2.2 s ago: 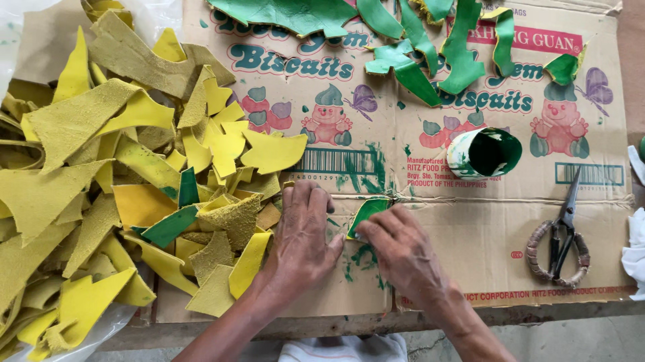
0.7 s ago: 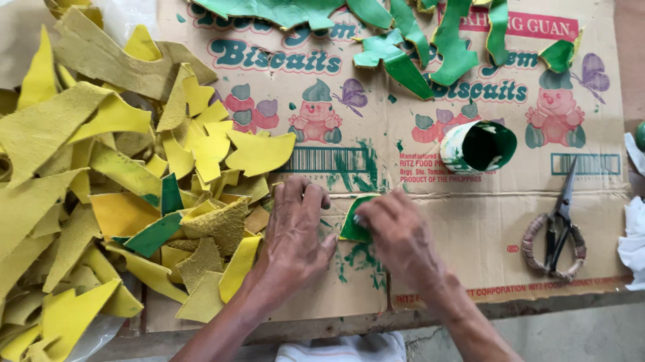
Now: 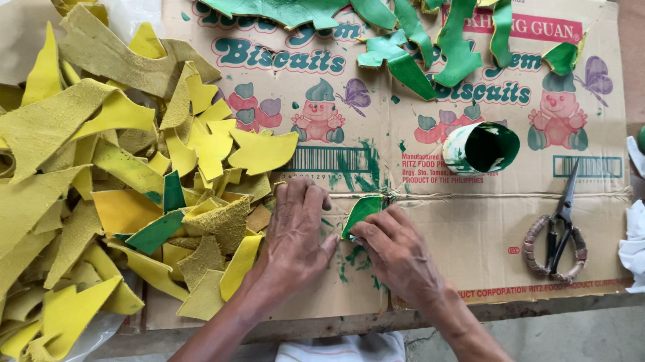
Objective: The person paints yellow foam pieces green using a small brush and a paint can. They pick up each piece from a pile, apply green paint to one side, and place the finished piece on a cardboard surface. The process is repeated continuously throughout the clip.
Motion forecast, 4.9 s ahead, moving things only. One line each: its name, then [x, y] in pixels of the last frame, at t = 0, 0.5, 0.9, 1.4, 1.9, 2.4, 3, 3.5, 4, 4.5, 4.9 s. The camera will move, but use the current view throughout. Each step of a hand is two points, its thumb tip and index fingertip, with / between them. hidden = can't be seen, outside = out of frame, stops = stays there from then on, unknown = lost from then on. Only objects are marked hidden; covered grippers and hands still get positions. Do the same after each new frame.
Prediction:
small paint applicator: [353, 237] [387, 187] [375, 199] [386, 200] [380, 225] [367, 230] [369, 200] [387, 211] [351, 256] [349, 264] [376, 209]
left hand: [334, 239]/[324, 203] [333, 240]/[326, 200] [333, 239]/[325, 200] [334, 239]/[327, 199] [336, 240]/[329, 199] [336, 239]/[329, 198] [333, 239]/[326, 200] [314, 227]/[325, 202] stops
right hand: [366, 243]/[355, 227] [392, 191]/[391, 181] [384, 203]/[380, 193] [390, 204]/[389, 194] [384, 233]/[381, 221] [375, 239]/[369, 227] [372, 204]/[373, 194] [388, 217]/[388, 207] [360, 259]/[357, 247] [361, 259]/[357, 247] [380, 213]/[378, 202]

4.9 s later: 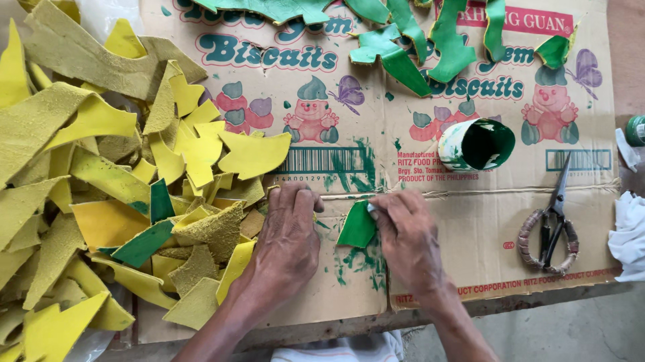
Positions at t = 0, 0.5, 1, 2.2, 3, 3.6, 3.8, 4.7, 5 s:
small paint applicator: [371, 207] [374, 202] [371, 203] [366, 203] [348, 260] [377, 222] [368, 214] [371, 237] [373, 234]
small four-sided green foam piece: [357, 225] [357, 225] [357, 225] [357, 225] [357, 225] [357, 225] [357, 225] [357, 141] [344, 56]
left hand: [305, 229]/[317, 206] [306, 230]/[318, 206] [304, 229]/[318, 207] [300, 230]/[317, 208] [304, 229]/[317, 208] [301, 230]/[317, 207] [301, 228]/[317, 206] [314, 157]/[337, 69] [302, 74]/outside
right hand: [375, 211]/[373, 200] [380, 209]/[379, 195] [377, 212]/[377, 199] [371, 208]/[372, 197] [356, 264]/[351, 251] [382, 229]/[379, 218] [373, 218]/[371, 207] [369, 241]/[372, 229] [372, 239]/[375, 226]

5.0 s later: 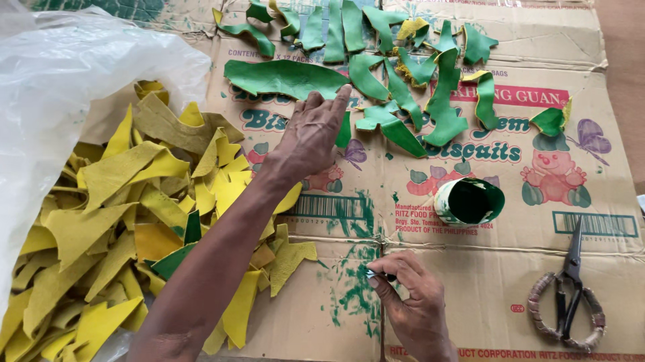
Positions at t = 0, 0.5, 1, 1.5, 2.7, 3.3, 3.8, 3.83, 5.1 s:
small paint applicator: [371, 274] [374, 272] [374, 274] [383, 270] [408, 273] [424, 268] [477, 204] [475, 203] [387, 246]
small four-sided green foam piece: [343, 130] [343, 116] [348, 110] [343, 117] stops
curved foam piece with pointed tips: [288, 197] [288, 197] [288, 197] [288, 197] [347, 255] [333, 242] [361, 254] [362, 254] [362, 264]
left hand: [325, 145]/[342, 82] [334, 138]/[328, 72] [339, 126]/[326, 74] [270, 191]/[275, 178] [339, 221]/[356, 191] [386, 298]/[391, 254] [361, 282]/[353, 233] [358, 287]/[355, 234] [349, 228]/[352, 218]
right hand: [371, 278]/[372, 265] [374, 276]/[376, 262] [374, 279]/[376, 265] [382, 278]/[386, 262] [412, 280]/[416, 267] [424, 275]/[433, 259] [482, 209]/[484, 198] [483, 208]/[484, 197] [395, 247]/[391, 240]

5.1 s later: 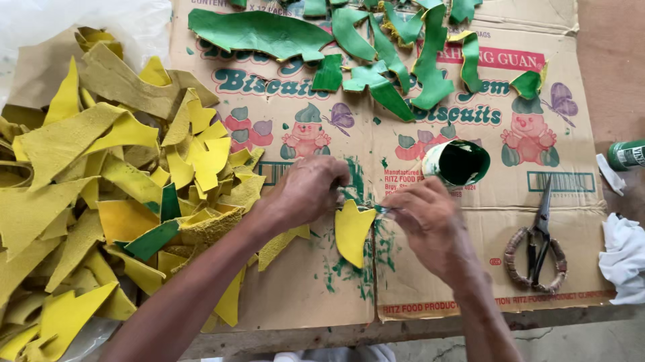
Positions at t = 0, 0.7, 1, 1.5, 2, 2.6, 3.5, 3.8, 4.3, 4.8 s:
small paint applicator: [382, 210] [353, 205] [352, 212] [342, 267] [361, 231] [386, 221] [361, 254] [366, 260] [369, 210] [346, 210]
left hand: [339, 195]/[341, 184] [336, 207]/[339, 193] [338, 206]/[335, 193] [337, 204]/[338, 187] [341, 205]/[340, 182] [329, 209]/[341, 210] [329, 212]/[334, 212] [332, 208]/[333, 204] [335, 209]/[339, 203] [331, 199]/[334, 195]
right hand: [390, 211]/[387, 204] [361, 207]/[357, 199] [364, 220]/[353, 208] [363, 281]/[343, 262] [369, 230]/[367, 220] [393, 225]/[395, 218] [368, 255]/[362, 244] [373, 262]/[368, 250] [374, 218]/[374, 206] [350, 214]/[346, 203]

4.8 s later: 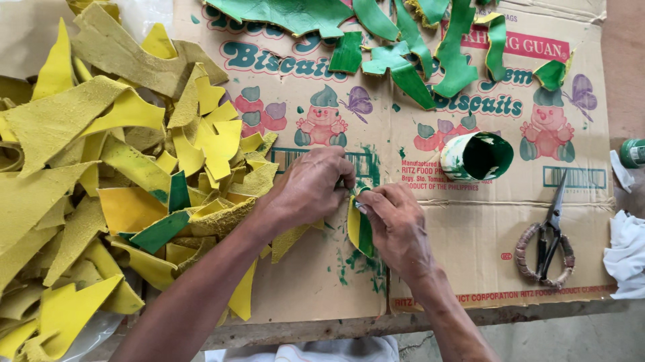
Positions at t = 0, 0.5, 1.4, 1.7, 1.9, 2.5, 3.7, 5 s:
small paint applicator: [359, 203] [350, 226] [363, 257] [365, 259] [365, 259] [368, 197] [353, 211] [380, 233]
right hand: [363, 208]/[360, 196] [365, 231]/[351, 217] [384, 266]/[362, 247] [385, 267]/[365, 250] [384, 269]/[364, 251] [378, 198]/[371, 188] [365, 219]/[351, 203] [392, 225]/[390, 215]

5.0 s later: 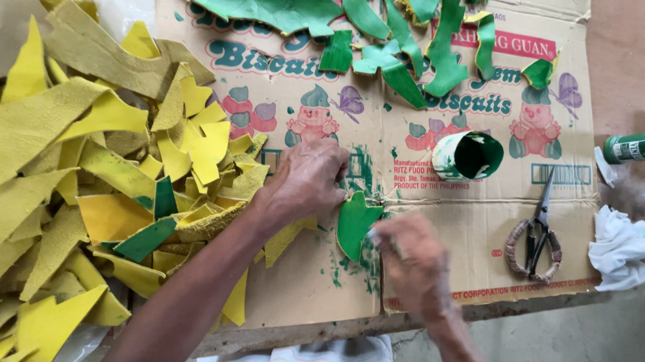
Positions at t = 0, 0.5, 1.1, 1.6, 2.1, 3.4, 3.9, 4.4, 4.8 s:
small paint applicator: [372, 235] [401, 207] [373, 242] [365, 262] [357, 220] [359, 202] [344, 248] [347, 216] [360, 274]
curved foam piece with pointed tips: [356, 222] [357, 223] [357, 221] [357, 221] [348, 228] [351, 229] [351, 222] [350, 236] [356, 225]
right hand: [383, 227]/[382, 217] [402, 218]/[402, 203] [380, 245]/[379, 235] [376, 258]/[370, 250] [365, 225]/[358, 214] [367, 212]/[364, 202] [357, 240]/[348, 232] [357, 218]/[350, 205] [375, 266]/[367, 259]

